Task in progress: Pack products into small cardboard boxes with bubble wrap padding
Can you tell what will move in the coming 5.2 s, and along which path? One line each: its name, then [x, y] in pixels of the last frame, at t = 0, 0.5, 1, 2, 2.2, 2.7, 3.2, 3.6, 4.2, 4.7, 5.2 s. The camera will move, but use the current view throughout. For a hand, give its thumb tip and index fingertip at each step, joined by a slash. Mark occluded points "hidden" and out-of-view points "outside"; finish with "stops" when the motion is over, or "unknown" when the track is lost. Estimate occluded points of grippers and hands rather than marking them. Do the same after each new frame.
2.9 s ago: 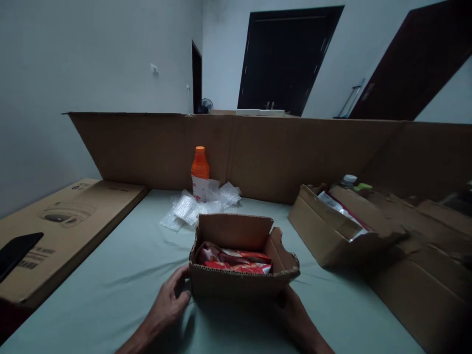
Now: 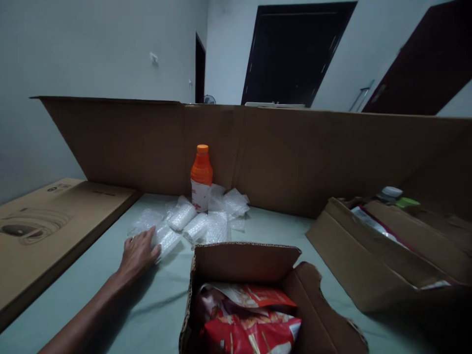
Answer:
small cardboard box with red snack packets: [258, 310] [254, 310] [249, 309] [229, 285] stops
bubble wrap sheet: [210, 198] [211, 199] [144, 255] hidden hidden outside outside outside outside outside outside
long bubble wrap strip: [153, 232] [138, 232] stops
left hand: [157, 242]/[155, 227] [219, 208]/[217, 209] [126, 280]/[129, 274] unknown

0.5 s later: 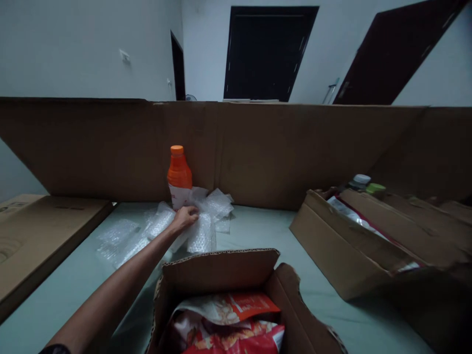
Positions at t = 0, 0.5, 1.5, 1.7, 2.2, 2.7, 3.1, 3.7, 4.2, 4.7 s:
small cardboard box with red snack packets: [237, 317] [231, 319] [204, 300] stops
bubble wrap sheet: [192, 202] [101, 280] hidden hidden hidden outside outside outside outside hidden
left hand: [201, 210]/[199, 211] [77, 314]/[85, 304] unknown

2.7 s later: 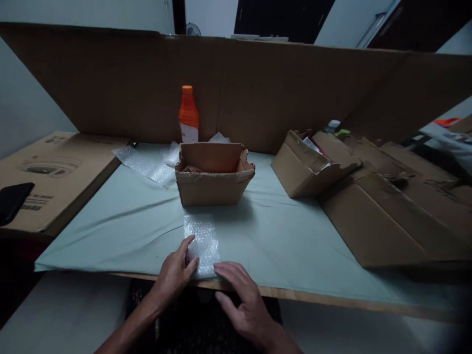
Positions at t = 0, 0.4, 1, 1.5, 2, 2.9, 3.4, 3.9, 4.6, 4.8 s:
small cardboard box with red snack packets: [214, 175] [214, 175] [214, 175] [214, 175] [214, 175] [216, 177] [216, 176] [247, 156] [200, 199] [203, 200]
bubble wrap sheet: [201, 246] [198, 246] [202, 256] [204, 246] [212, 261] [218, 169] [224, 168] [254, 149] [207, 186] [209, 185]
left hand: [194, 255]/[193, 236] [186, 278]/[196, 266] [187, 276]/[198, 264] [184, 248]/[180, 235] [203, 258]/[202, 235] [195, 188]/[203, 187] [184, 194]/[172, 174] [210, 167]/[203, 154] [169, 223]/[149, 193] [172, 226]/[153, 184]
right hand: [219, 291]/[213, 266] [208, 270]/[202, 269] [206, 272]/[199, 269] [210, 254]/[205, 249] [221, 266]/[217, 259] [223, 168]/[222, 171] [259, 184]/[260, 166] [269, 170]/[266, 165] [233, 206]/[232, 190] [230, 211]/[229, 199]

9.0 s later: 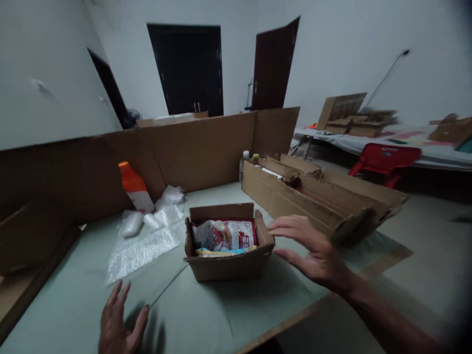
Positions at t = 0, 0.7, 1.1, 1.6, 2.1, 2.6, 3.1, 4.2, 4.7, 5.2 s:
small cardboard box with white and blue snack packets: [227, 246] [181, 270] [168, 272] [152, 276] [137, 279] [144, 241] stops
long bubble wrap strip: [144, 251] [144, 251] [192, 230] [212, 233] [213, 227] [221, 229] [224, 239] [217, 299] [207, 289] [207, 286]
left hand: [142, 307]/[129, 284] [153, 320]/[141, 304] unknown
right hand: [274, 245]/[268, 238] [223, 255]/[210, 256] [190, 233]/[189, 226] [225, 220]/[225, 218] [185, 283]/[174, 257] [208, 236]/[203, 222] [237, 234]/[236, 232] [223, 331]/[212, 312] [233, 338]/[223, 325] [229, 353]/[209, 308]

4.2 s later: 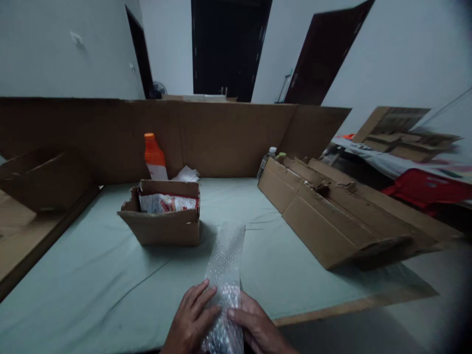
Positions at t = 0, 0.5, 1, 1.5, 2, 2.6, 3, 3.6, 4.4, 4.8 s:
long bubble wrap strip: [225, 280] [215, 269] [217, 267] [218, 237] [221, 269] [214, 259] [215, 266] [213, 272] [203, 291] [211, 270]
left hand: [212, 331]/[221, 307] [207, 288]/[209, 272] [202, 309]/[198, 274] [206, 239]/[209, 220] [205, 307]/[213, 289] [205, 289]/[203, 267] [204, 289]/[208, 272] [204, 289]/[207, 273] [192, 291]/[182, 266] [181, 278]/[173, 247]
right hand: [231, 309]/[219, 290] [235, 317]/[227, 303] [231, 329]/[217, 286] [223, 230]/[216, 228] [223, 299]/[217, 298] [225, 295]/[219, 292] [228, 298]/[221, 286] [228, 304]/[219, 292] [216, 294]/[209, 287] [218, 273]/[217, 278]

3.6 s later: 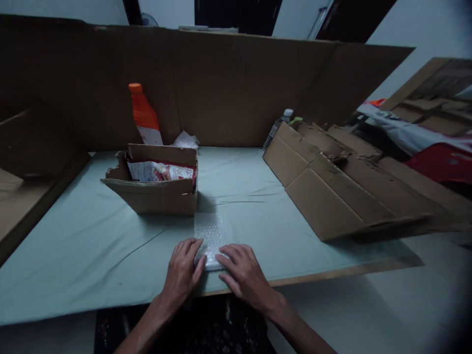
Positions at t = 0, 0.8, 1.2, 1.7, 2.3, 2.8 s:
small cardboard box with white and blue snack packets: [157, 182] [157, 182] [157, 182] [163, 181] [168, 181] [193, 178]
long bubble wrap strip: [210, 243] [200, 259] [209, 243] [157, 173] [164, 183] [187, 180]
left hand: [201, 257]/[205, 244] [188, 259]/[179, 236] [176, 250]/[167, 220] [129, 197]/[125, 172] [122, 197]/[111, 183] [158, 196]/[148, 179]
right hand: [224, 270]/[216, 260] [212, 263]/[206, 256] [216, 246]/[214, 250] [167, 170]/[166, 168] [210, 181]/[210, 170] [212, 191]/[212, 182]

